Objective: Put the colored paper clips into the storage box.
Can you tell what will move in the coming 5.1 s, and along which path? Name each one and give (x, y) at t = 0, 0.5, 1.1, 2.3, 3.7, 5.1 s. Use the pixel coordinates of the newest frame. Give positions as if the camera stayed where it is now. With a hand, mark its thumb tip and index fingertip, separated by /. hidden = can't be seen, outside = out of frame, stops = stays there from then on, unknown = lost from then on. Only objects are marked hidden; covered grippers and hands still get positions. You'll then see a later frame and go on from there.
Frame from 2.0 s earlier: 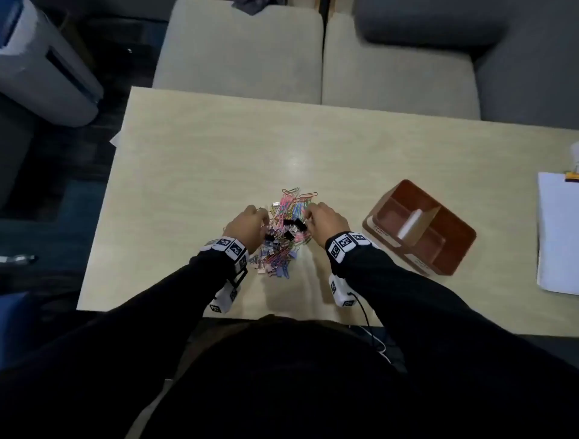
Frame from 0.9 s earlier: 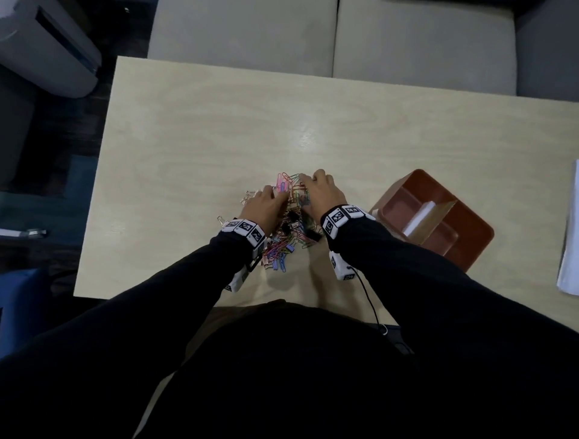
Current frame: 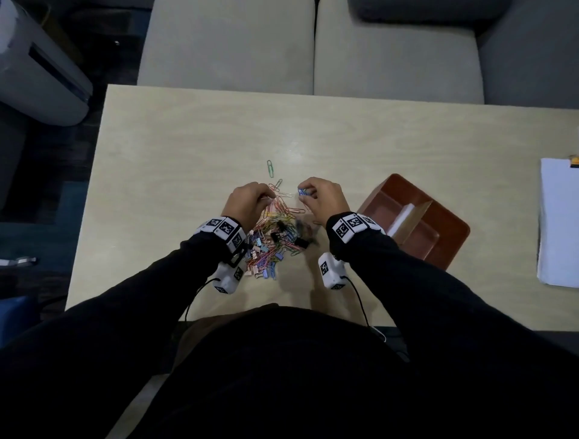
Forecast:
bunch of colored paper clips: (273, 193) (350, 213) hidden hidden hidden hidden
bunch of colored paper clips: (303, 192) (378, 197) (435, 241) (411, 247) (411, 247) hidden
large green paper clip: (270, 168) (270, 168) (270, 168) hidden (289, 191) (288, 192)
bunch of colored paper clips: hidden hidden hidden hidden (312, 194) (424, 250)
left hand: (269, 199)/(273, 198) (353, 204)/(358, 202) (427, 235)/(427, 231) (267, 174)/(271, 161) (282, 200)/(282, 200) (429, 235)/(434, 236)
right hand: (303, 197)/(301, 190) (376, 201)/(377, 192) (439, 246)/(433, 242) (294, 210)/(293, 198) (315, 198)/(315, 197) (444, 246)/(441, 239)

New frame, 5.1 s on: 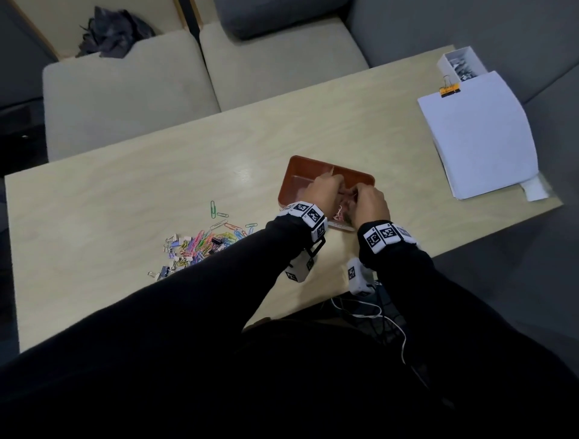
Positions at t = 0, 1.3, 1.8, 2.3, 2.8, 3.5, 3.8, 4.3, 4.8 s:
brown storage box: (327, 191) (327, 191) (327, 191) (327, 191) (327, 191) (327, 191) (326, 191) (312, 181) (310, 180)
bunch of colored paper clips: hidden hidden (206, 230) (225, 216) (305, 191) hidden hidden hidden hidden
bunch of colored paper clips: hidden hidden (228, 224) (252, 201) (323, 184) (342, 211) hidden hidden hidden
left hand: (336, 196)/(340, 195) (206, 242)/(203, 238) (201, 231)/(199, 235) (215, 217)/(219, 215) (301, 193)/(304, 192) (333, 199)/(335, 195) (312, 206)/(312, 202) (269, 192)/(279, 191) (275, 192)/(278, 191)
right hand: (355, 200)/(353, 196) (231, 235)/(228, 228) (236, 223)/(231, 224) (254, 202)/(252, 200) (324, 186)/(324, 183) (353, 200)/(349, 199) (331, 206)/(331, 204) (332, 237)/(330, 228) (310, 234)/(311, 231)

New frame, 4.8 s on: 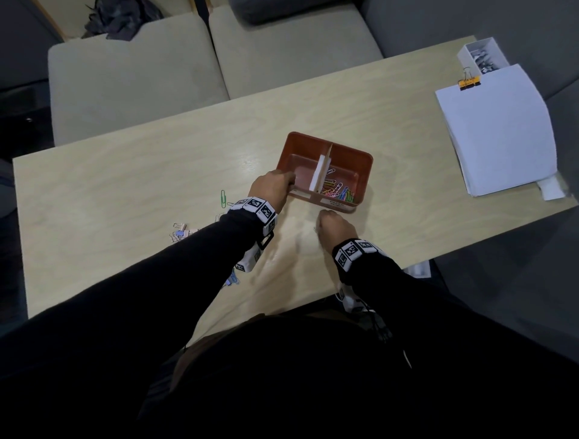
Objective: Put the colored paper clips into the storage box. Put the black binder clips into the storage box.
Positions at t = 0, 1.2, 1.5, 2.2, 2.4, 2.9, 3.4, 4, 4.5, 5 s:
bunch of colored paper clips: hidden hidden hidden hidden hidden (244, 226) (246, 199) (330, 181) hidden hidden
bunch of colored paper clips: hidden hidden hidden hidden (259, 224) (259, 220) (268, 194) (338, 178) hidden hidden
left hand: (289, 183)/(291, 182) (226, 212)/(230, 190) (229, 231)/(215, 216) (239, 230)/(232, 225) (240, 233)/(239, 222) (241, 227)/(240, 226) (240, 201)/(242, 203) (321, 179)/(327, 180) (325, 183)/(334, 182) (280, 198)/(288, 199)
right hand: (322, 227)/(322, 224) (281, 194)/(279, 189) (268, 236)/(267, 215) (262, 228)/(261, 224) (264, 223)/(263, 220) (266, 221)/(263, 219) (273, 197)/(273, 194) (345, 178)/(341, 177) (343, 184)/(341, 184) (334, 174)/(333, 174)

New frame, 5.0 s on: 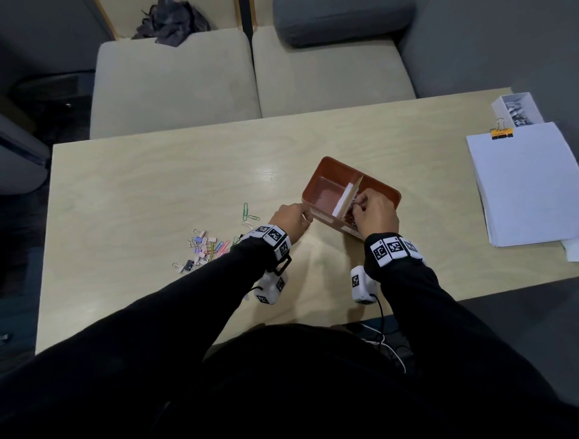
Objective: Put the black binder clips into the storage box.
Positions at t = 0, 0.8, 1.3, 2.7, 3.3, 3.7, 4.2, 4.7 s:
bunch of colored paper clips: hidden hidden hidden (276, 227) (273, 233) (270, 237) (262, 221) (292, 212)
left hand: (303, 221)/(310, 223) (239, 236)/(246, 231) (235, 254)/(235, 244) (255, 229)/(242, 211) (256, 225)/(250, 218) (243, 222)/(237, 219) (233, 223)/(233, 222) (226, 230)/(231, 223)
right hand: (360, 206)/(359, 206) (274, 231)/(269, 229) (264, 243)/(265, 238) (283, 227)/(274, 227) (277, 236)/(273, 230) (278, 242)/(273, 236) (274, 220)/(267, 223) (264, 222)/(264, 222)

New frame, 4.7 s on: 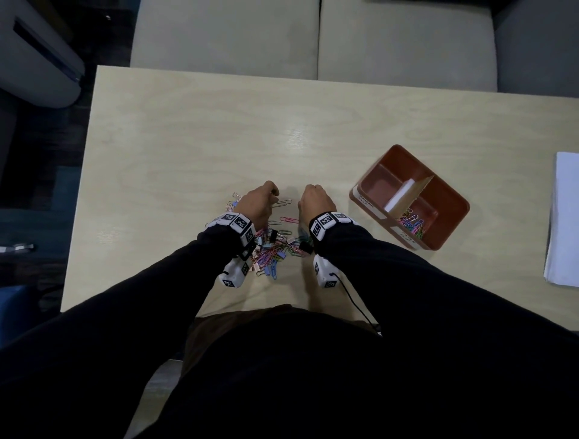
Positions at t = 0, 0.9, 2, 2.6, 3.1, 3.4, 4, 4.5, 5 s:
bunch of colored paper clips: (344, 198) (426, 195) hidden hidden hidden hidden hidden hidden hidden
left hand: (268, 201)/(274, 195) (401, 203)/(401, 202) (349, 197)/(349, 196) (273, 202)/(277, 193) (278, 220)/(281, 208) (293, 217)/(295, 203) (289, 236)/(286, 222) (281, 237)/(281, 228) (283, 226)/(277, 216)
right hand: (308, 201)/(307, 200) (432, 195)/(428, 192) (385, 186)/(376, 182) (328, 196)/(325, 182) (331, 214)/(323, 206) (330, 227)/(323, 222) (313, 244)/(304, 232) (313, 241)/(317, 235) (331, 223)/(325, 223)

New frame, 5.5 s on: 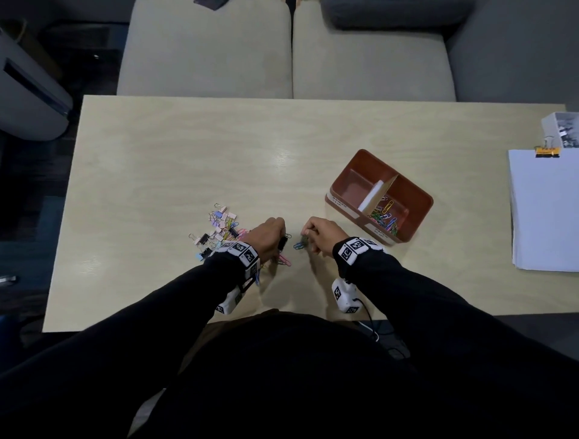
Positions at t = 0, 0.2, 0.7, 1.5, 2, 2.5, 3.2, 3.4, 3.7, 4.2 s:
bunch of blue paper clips: (300, 244) (299, 245) (299, 241) (405, 200) hidden hidden hidden hidden hidden hidden
left hand: (278, 239)/(280, 236) (288, 245)/(287, 229) (285, 232)/(283, 226) (381, 198)/(375, 196) (395, 209)/(402, 200) (303, 207)/(311, 207) (222, 250)/(226, 239) (252, 262)/(245, 247) (248, 262)/(244, 248) (238, 247)/(234, 248)
right hand: (306, 230)/(307, 235) (307, 241)/(308, 240) (303, 244)/(302, 244) (399, 205)/(399, 207) (412, 216)/(410, 213) (334, 218)/(330, 215) (291, 238)/(284, 232) (268, 246)/(265, 238) (259, 248)/(261, 236) (268, 238)/(267, 237)

